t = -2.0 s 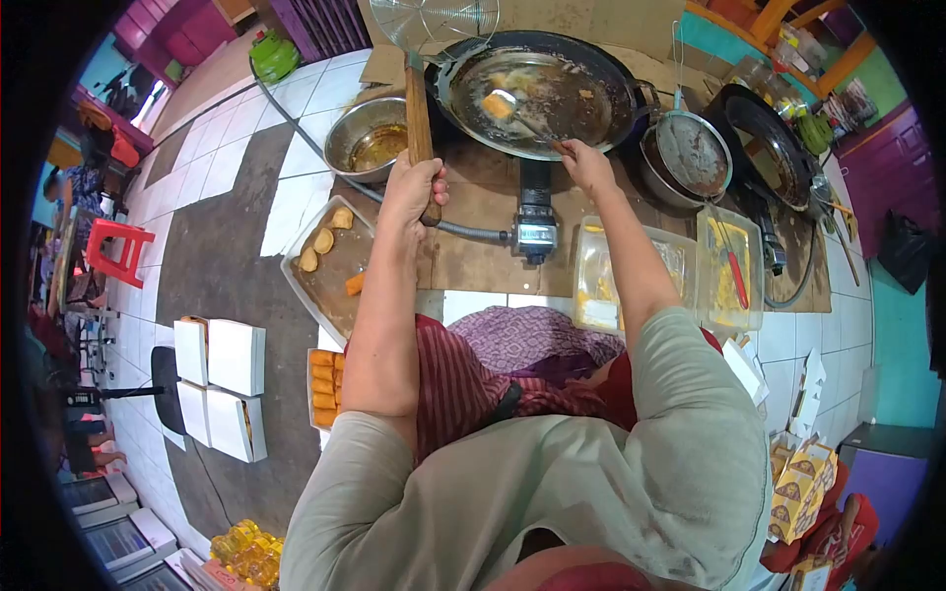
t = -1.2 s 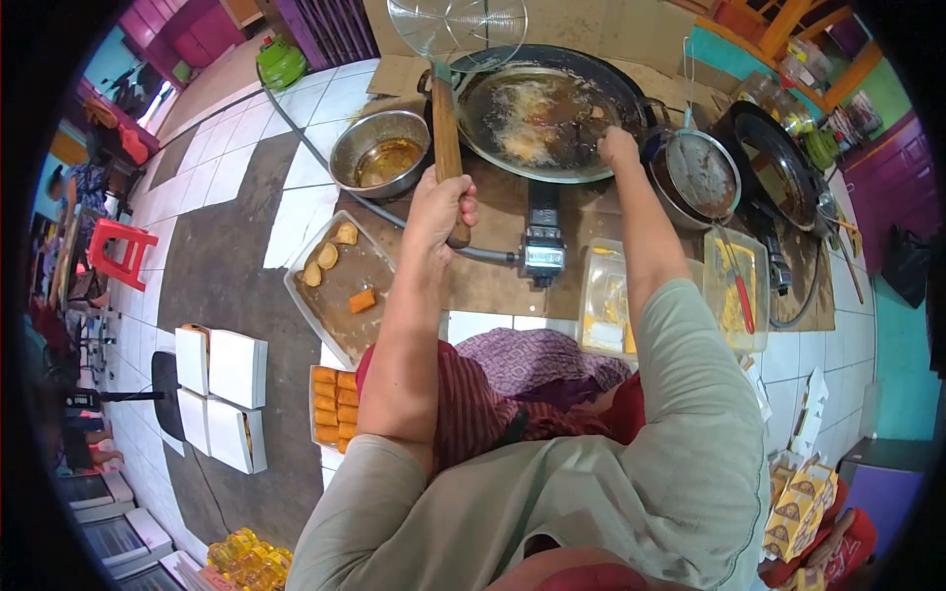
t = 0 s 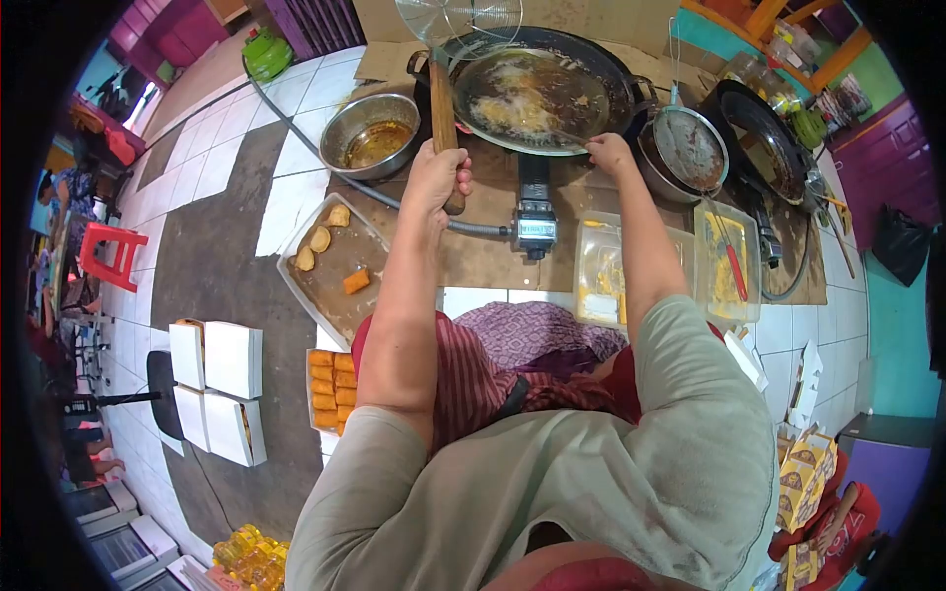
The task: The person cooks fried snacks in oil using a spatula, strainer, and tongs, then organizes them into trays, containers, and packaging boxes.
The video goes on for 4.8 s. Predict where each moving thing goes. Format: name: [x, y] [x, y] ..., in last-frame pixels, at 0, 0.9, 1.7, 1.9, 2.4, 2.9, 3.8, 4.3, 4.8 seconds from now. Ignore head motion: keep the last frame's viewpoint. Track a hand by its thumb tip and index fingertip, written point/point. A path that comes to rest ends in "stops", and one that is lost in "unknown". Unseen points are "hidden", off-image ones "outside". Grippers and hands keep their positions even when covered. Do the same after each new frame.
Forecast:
large wire skimmer with wooden handle: [440, 56] [431, 60] [436, 63] [439, 63] [414, 63] [427, 51] [532, 51] [508, 55] [490, 58]
metal spatula with wooden handle: [565, 136] [523, 124] [560, 137] [563, 131] [512, 126] [391, 139] [384, 142] stops
mesh strainer with red handle: [695, 165] [695, 165] [695, 165] [695, 165] [695, 165] [695, 165] [710, 169] [719, 97] [608, 95]
breaded fried roll: [529, 115] [486, 115] [521, 122] [525, 129] hidden hidden hidden hidden hidden
breaded fried roll: [500, 112] [469, 95] [489, 101] [489, 101] hidden hidden hidden hidden hidden
left hand: [465, 152]/[456, 149] [461, 150]/[450, 146] [463, 154]/[455, 152] [465, 154]/[458, 153] [443, 141]/[445, 144] [429, 140]/[431, 144] [497, 152]/[497, 162] [482, 159]/[483, 167] [471, 163]/[467, 166]
right hand: [585, 146]/[586, 146] [543, 145]/[548, 139] [590, 169]/[593, 157] [598, 181]/[596, 159] [521, 153]/[517, 148] [387, 176]/[384, 171] [711, 233]/[712, 241] [695, 211]/[702, 206] [614, 182]/[620, 178]

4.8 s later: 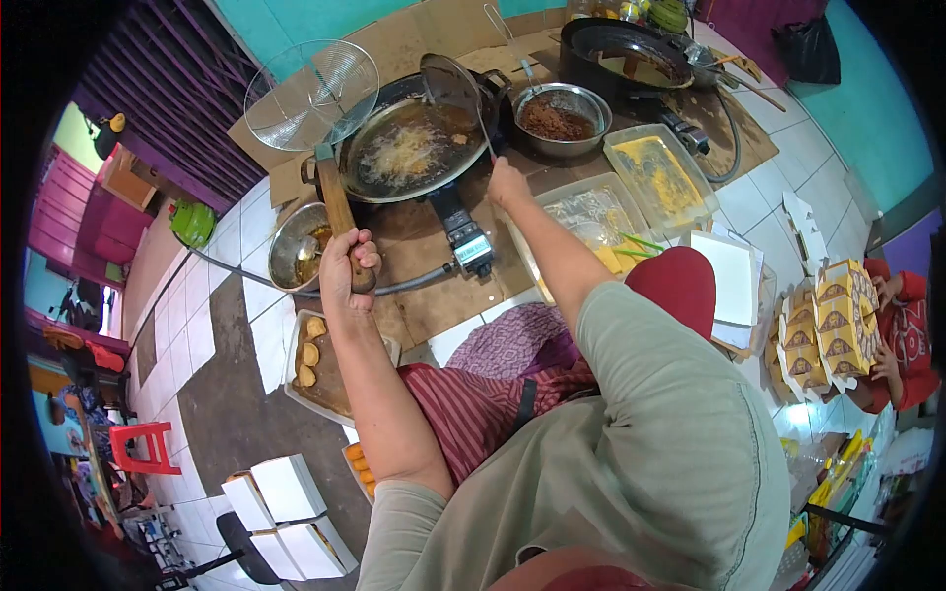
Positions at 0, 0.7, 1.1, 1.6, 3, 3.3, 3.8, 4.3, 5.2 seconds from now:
large wire skimmer with wooden handle: [322, 148] [306, 161] [291, 168] [304, 157] [306, 174] [286, 165] [262, 178] [258, 179] [362, 130]
metal spatula with wooden handle: [312, 253] [312, 253] [312, 253] [312, 253] [312, 253] [312, 253] [308, 255] [298, 252] [485, 148]
mesh strainer with red handle: [458, 106] [437, 127] [374, 151] [386, 140] [567, 110] stops
left hand: [353, 230]/[353, 233] [347, 233]/[347, 236] [334, 239]/[335, 242] [333, 239]/[336, 244] [359, 223]/[357, 227] [353, 221]/[346, 221] [318, 235]/[317, 231] [314, 236]/[312, 231] [358, 226]/[361, 226]
right hand: [497, 173]/[502, 167] [485, 214]/[486, 214] [438, 227]/[445, 221] [450, 219]/[456, 213] [582, 175]/[588, 176] [441, 199]/[435, 190] [318, 262]/[326, 251] [318, 255]/[323, 253] [514, 182]/[521, 168]

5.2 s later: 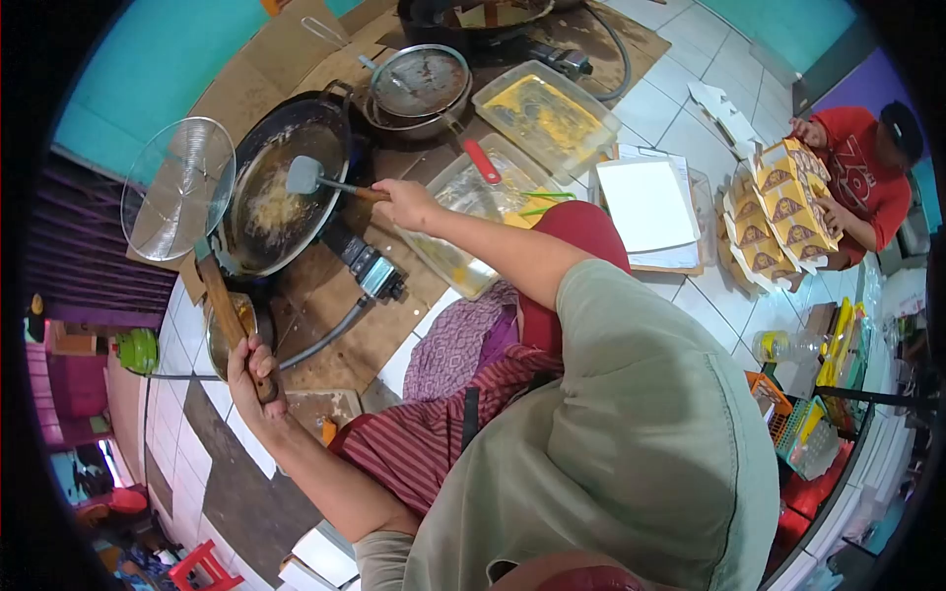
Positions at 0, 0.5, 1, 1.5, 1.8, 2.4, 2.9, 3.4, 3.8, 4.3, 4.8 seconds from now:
large wire skimmer with wooden handle: [200, 247] [227, 220] [220, 234] [178, 271] [166, 278] [167, 296] [170, 297] [176, 302] [202, 284] [252, 255] [264, 245]
metal spatula with wooden handle: [334, 183] [371, 165] [346, 176] [286, 162] [272, 193] [252, 244] [260, 243] [244, 268] [260, 223] [279, 183] [274, 168]
breaded fried roll: hidden hidden hidden hidden hidden [221, 271] [240, 270] [225, 293] [225, 293] [225, 293] [253, 227]
breaded fried roll: hidden hidden hidden hidden hidden [163, 324] [165, 333] [165, 333] [165, 333] [172, 288] [159, 316]
left hand: [241, 340]/[245, 337] [256, 322]/[261, 317] [259, 327]/[260, 330] [248, 323]/[242, 326] [235, 326]/[230, 327] [238, 332]/[233, 334] [243, 340]/[238, 340] [245, 345]/[239, 333] [265, 313]/[252, 315] [293, 298]/[296, 298] [297, 277]/[304, 275]
right hand: [375, 207]/[378, 186] [397, 196]/[394, 179] [390, 199]/[387, 182] [343, 156]/[339, 147] [311, 176]/[314, 167] [309, 218]/[303, 208] [333, 212]/[320, 204] [344, 226]/[318, 224] [365, 195]/[341, 189] [369, 166]/[349, 155] [336, 139]/[328, 136]

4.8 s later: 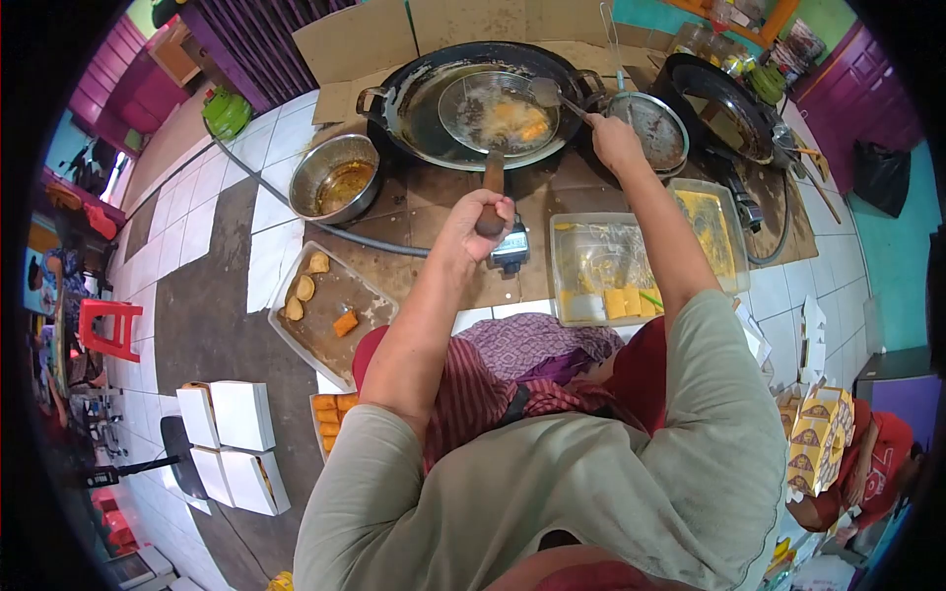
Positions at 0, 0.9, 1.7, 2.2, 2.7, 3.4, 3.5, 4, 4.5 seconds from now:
large wire skimmer with wooden handle: [497, 145] [484, 153] [478, 143] [477, 143] [482, 147] [477, 149] stops
metal spatula with wooden handle: [569, 105] [554, 141] [514, 92] [522, 96] [542, 147] [509, 152] [507, 153] [532, 115] [530, 106]
breaded fried roll: [531, 130] [500, 141] [486, 130] [490, 133] [494, 139] [459, 142] [453, 140] [491, 101] [482, 118]
breaded fried roll: [508, 112] [485, 125] [455, 100] [418, 112] [446, 115] [453, 117] [447, 118] [418, 115] [430, 111]
left hand: [501, 195]/[505, 199] [497, 201]/[500, 204] [497, 201]/[499, 204] [487, 198]/[492, 201] [491, 198]/[496, 201] [475, 188]/[481, 193] [474, 189]/[478, 194] [481, 189]/[485, 195] [473, 185]/[476, 192]
right hand: [601, 128]/[594, 118] [583, 154]/[582, 148] [531, 80]/[535, 76] [543, 98]/[542, 93] [578, 151]/[578, 149] [555, 173]/[555, 161] [551, 169]/[549, 164] [555, 130]/[558, 123] [563, 143]/[557, 126]

